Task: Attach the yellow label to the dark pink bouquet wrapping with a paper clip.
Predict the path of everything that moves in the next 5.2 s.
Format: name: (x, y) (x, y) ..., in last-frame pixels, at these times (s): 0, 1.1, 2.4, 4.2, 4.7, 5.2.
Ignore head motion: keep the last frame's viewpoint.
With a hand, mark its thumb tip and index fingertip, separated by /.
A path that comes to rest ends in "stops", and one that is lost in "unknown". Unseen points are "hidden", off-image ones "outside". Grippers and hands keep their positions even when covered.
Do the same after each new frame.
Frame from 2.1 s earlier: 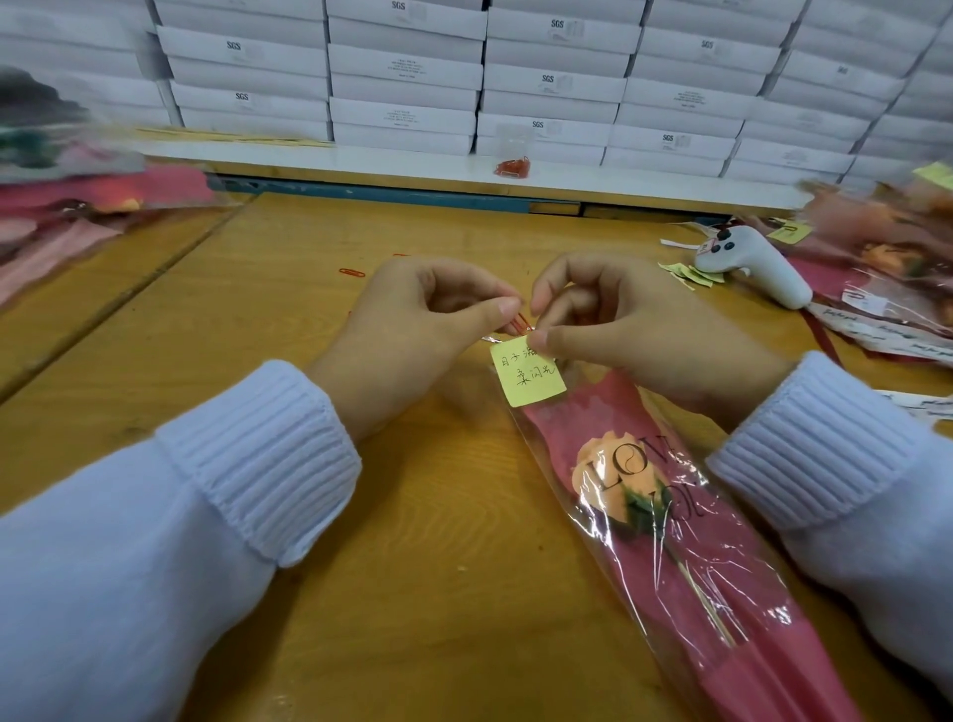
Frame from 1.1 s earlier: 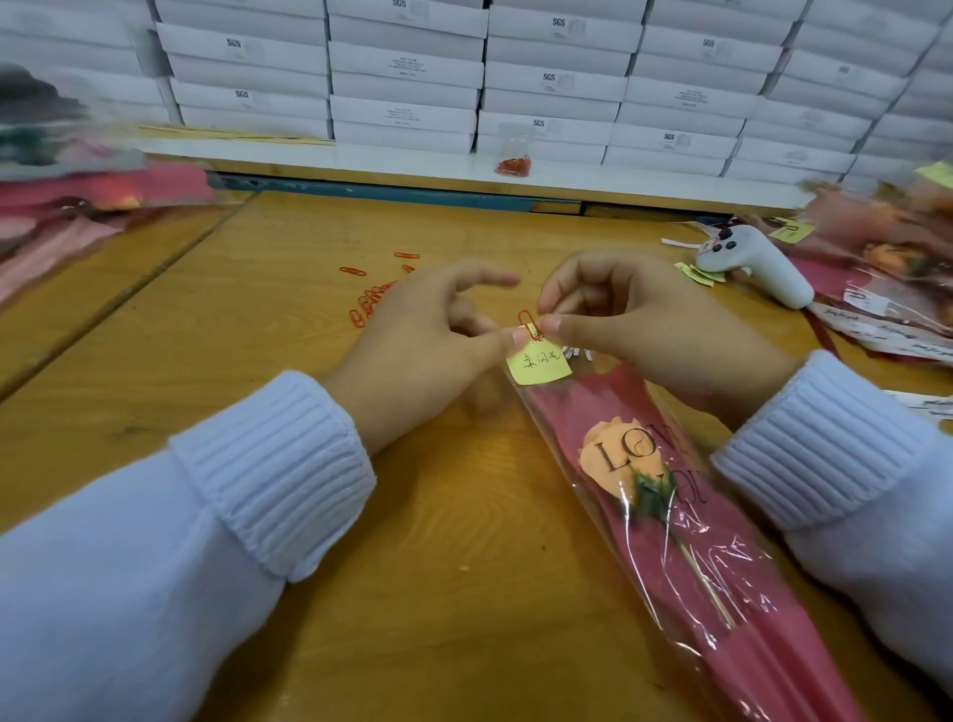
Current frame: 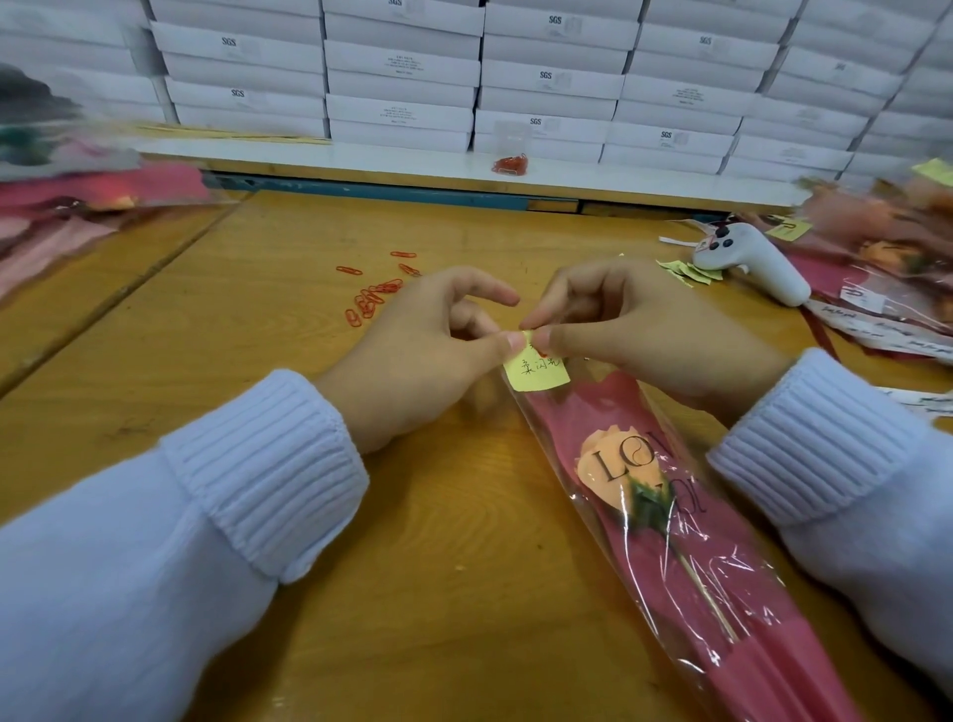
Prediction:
dark pink wrapped rose bouquet: (682, 543) (683, 541) (608, 462) hidden hidden hidden
yellow paper label: (535, 368) (536, 361) (465, 283) hidden hidden hidden
red paper clip: (539, 344) (543, 340) (473, 270) hidden hidden hidden
left hand: (529, 335)/(530, 293) (527, 328)/(527, 306) (463, 280)/(423, 263) (457, 285)/(464, 274) unknown
right hand: (527, 344)/(522, 334) (541, 330)/(526, 328) (568, 322)/(555, 253) unknown

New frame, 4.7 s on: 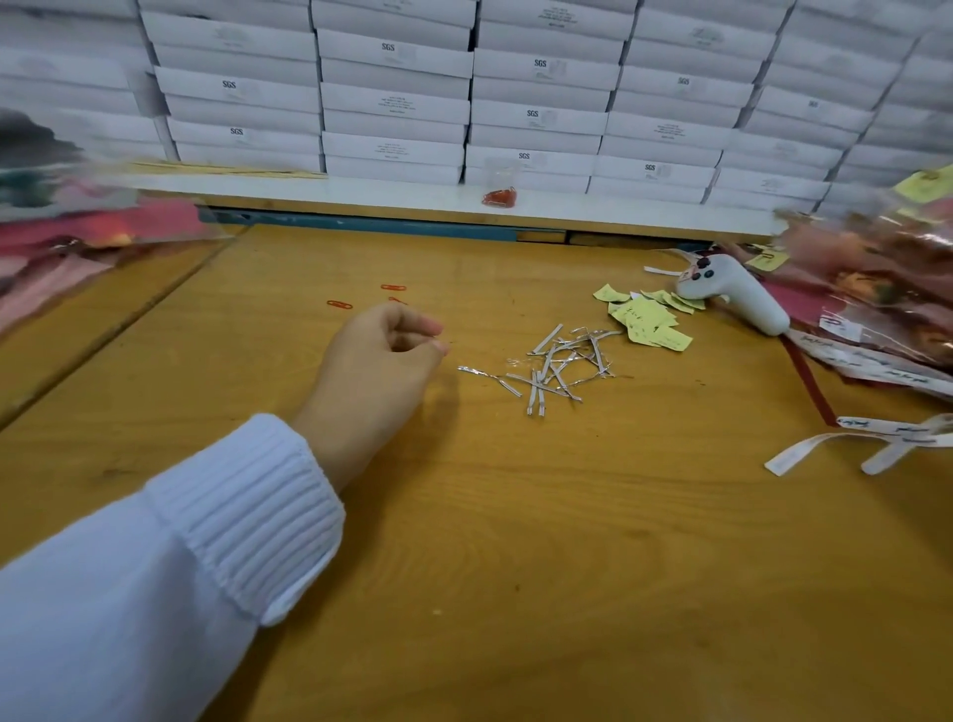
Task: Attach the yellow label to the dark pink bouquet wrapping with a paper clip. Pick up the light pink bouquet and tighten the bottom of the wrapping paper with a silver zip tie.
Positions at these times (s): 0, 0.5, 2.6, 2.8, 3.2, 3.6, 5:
light pink wrapped rose bouquet: (45, 289) (45, 289) hidden hidden hidden (574, 350) (549, 403)

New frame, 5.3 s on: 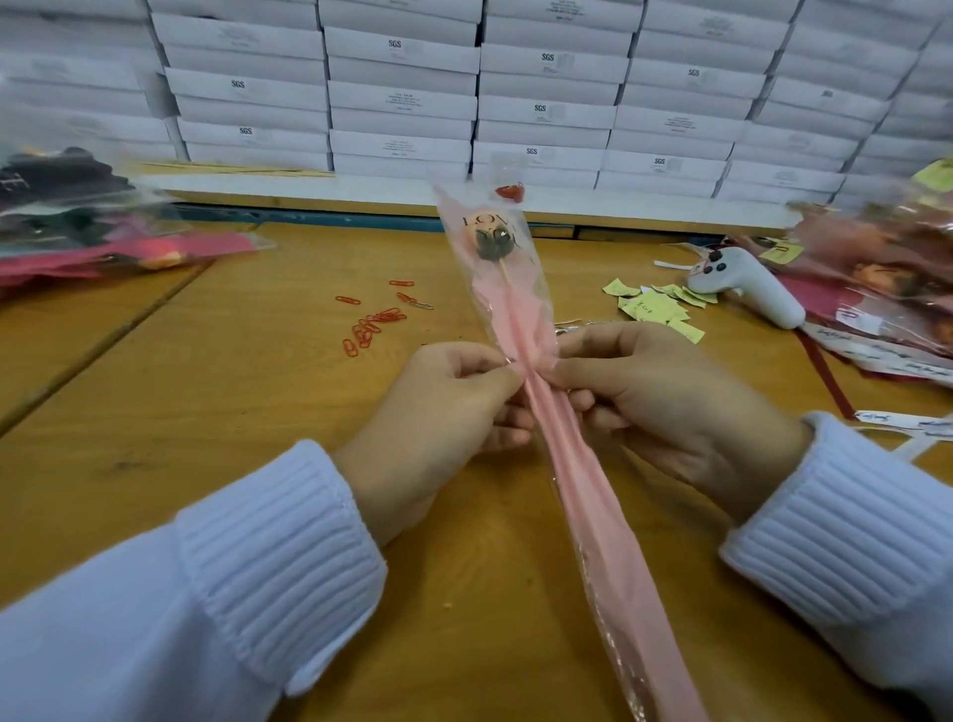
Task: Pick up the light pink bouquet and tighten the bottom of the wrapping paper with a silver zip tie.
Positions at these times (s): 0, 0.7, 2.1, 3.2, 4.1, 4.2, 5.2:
light pink wrapped rose bouquet: (548, 405) (536, 410) (532, 411) (536, 405) (525, 409) stops
left hand: (522, 367)/(540, 387) (519, 387)/(538, 399) (525, 376)/(536, 381) (532, 351)/(543, 366) (519, 374)/(528, 384) (527, 372)/(529, 385) (536, 381)/(509, 389)
right hand: (530, 375)/(531, 370) (524, 377)/(529, 381) (521, 402)/(515, 400) (510, 390)/(509, 392) (510, 414)/(499, 430) (513, 419)/(500, 435) (566, 344)/(569, 352)

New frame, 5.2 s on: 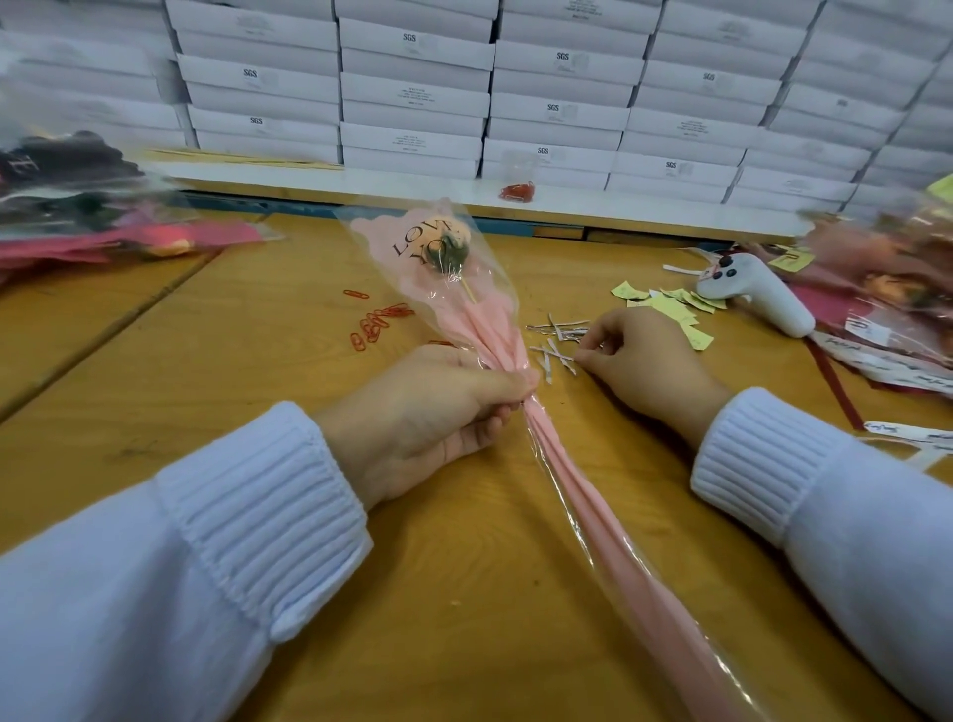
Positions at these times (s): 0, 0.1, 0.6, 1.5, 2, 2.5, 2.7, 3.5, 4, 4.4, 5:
light pink wrapped rose bouquet: (536, 414) (536, 413) (537, 413) (539, 423) (539, 418) (544, 420) (553, 409) (551, 400) (553, 402) (553, 404) (558, 398)
silver twist tie: hidden hidden hidden (506, 434) (494, 402) (535, 396) (539, 385) (537, 371) (543, 377) (543, 363) (537, 354)
left hand: (547, 382)/(520, 389) (548, 382)/(520, 389) (546, 382)/(516, 394) (537, 382)/(535, 389) (548, 385)/(550, 391) (551, 380)/(551, 392) (547, 396)/(551, 400) (535, 382)/(548, 373) (539, 384)/(553, 380) (539, 383)/(559, 387) (542, 374)/(557, 369)
right hand: (575, 346)/(578, 354) (577, 343)/(579, 353) (580, 345)/(591, 358) (526, 419)/(539, 422) (518, 393)/(527, 358) (553, 401)/(540, 377) (553, 394)/(539, 371) (545, 371)/(538, 355) (537, 388)/(510, 360) (545, 364)/(539, 365) (546, 362)/(503, 360)

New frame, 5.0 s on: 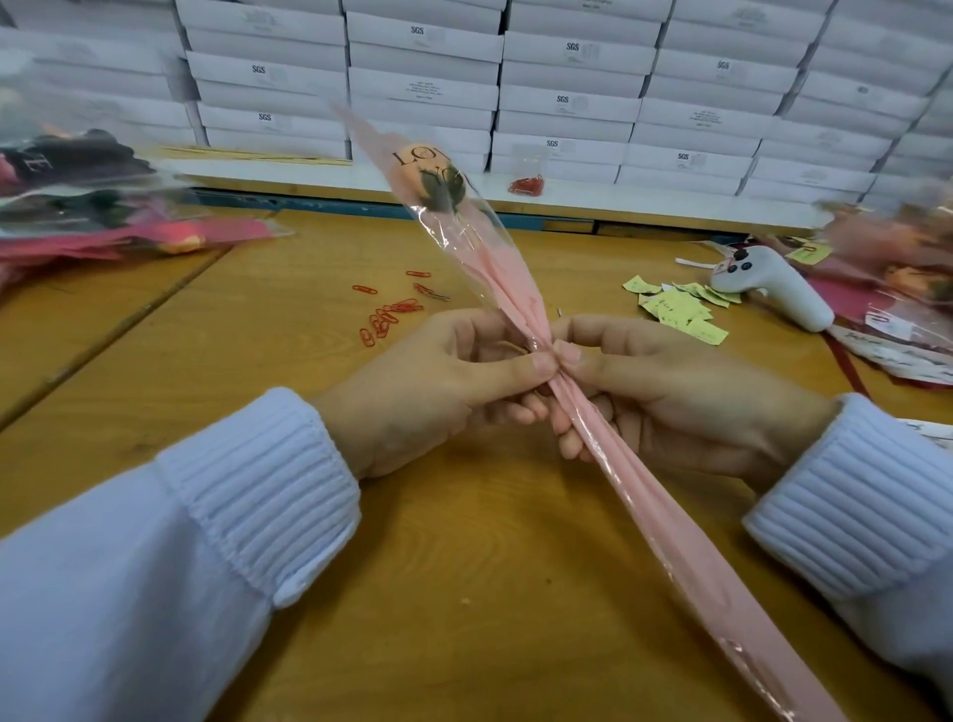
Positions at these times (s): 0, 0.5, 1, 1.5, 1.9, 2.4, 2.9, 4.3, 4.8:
light pink wrapped rose bouquet: (569, 393) (579, 384) (578, 379) (570, 389) (575, 382) (582, 385) (580, 387) (608, 384) (580, 390)
silver twist tie: (548, 348) (548, 354) (550, 350) (547, 368) (545, 346) (537, 350) (540, 349) (565, 340) (550, 347)
left hand: (554, 369)/(568, 364) (534, 374)/(567, 362) (537, 362)/(571, 343) (542, 390)/(559, 393) (533, 346)/(540, 354) (515, 338)/(515, 340) (546, 341)/(544, 370) (533, 325)/(528, 336) (539, 339)/(563, 366)
right hand: (557, 356)/(513, 354) (556, 366)/(495, 332) (557, 356)/(499, 302) (555, 372)/(494, 314) (553, 359)/(503, 304) (557, 350)/(512, 298) (553, 354)/(503, 303) (564, 336)/(528, 315) (562, 346)/(522, 319)

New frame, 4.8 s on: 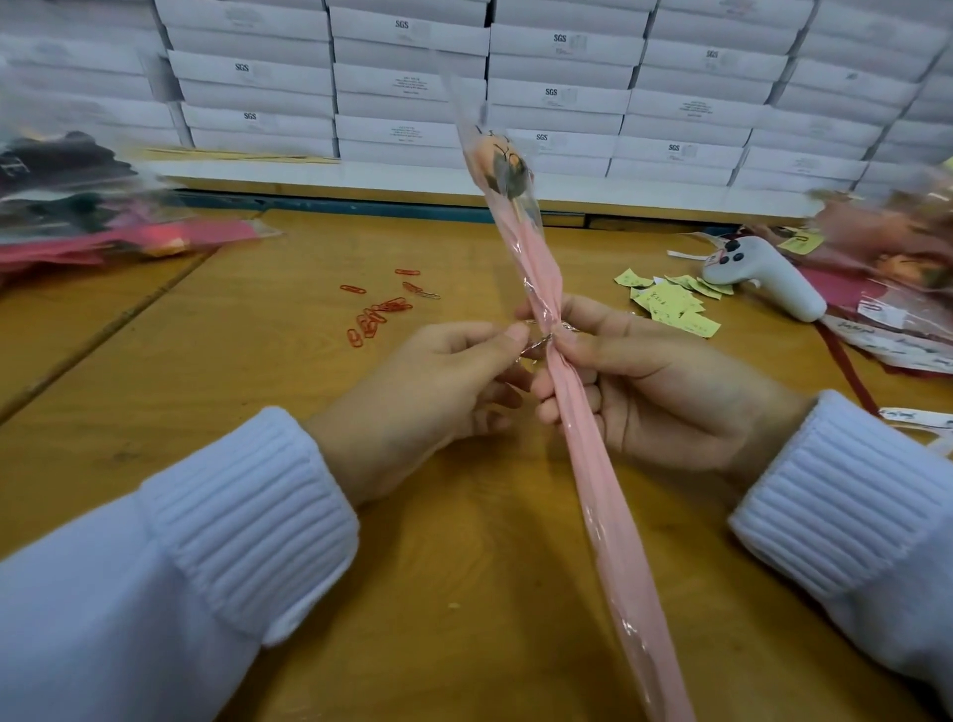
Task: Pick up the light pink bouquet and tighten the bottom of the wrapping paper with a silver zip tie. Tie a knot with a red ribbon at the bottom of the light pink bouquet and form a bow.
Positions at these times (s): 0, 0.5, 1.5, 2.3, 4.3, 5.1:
light pink wrapped rose bouquet: (567, 387) (562, 394) (555, 396) (557, 404) (559, 415) (577, 425)
silver twist tie: (538, 344) (544, 358) (549, 363) (548, 364) (548, 367) (568, 389)
red ribbon: (847, 368) (847, 368) (847, 368) (847, 368) (772, 332) (507, 453)
left hand: (526, 335)/(552, 363) (544, 372)/(544, 388) (561, 389)/(586, 409) (571, 384)/(578, 405) (563, 367)/(584, 399) (589, 410)/(595, 430)
right hand: (549, 343)/(508, 316) (552, 365)/(508, 333) (545, 359)/(518, 340) (540, 365)/(526, 365) (746, 283)/(746, 302) (624, 412)/(594, 400)

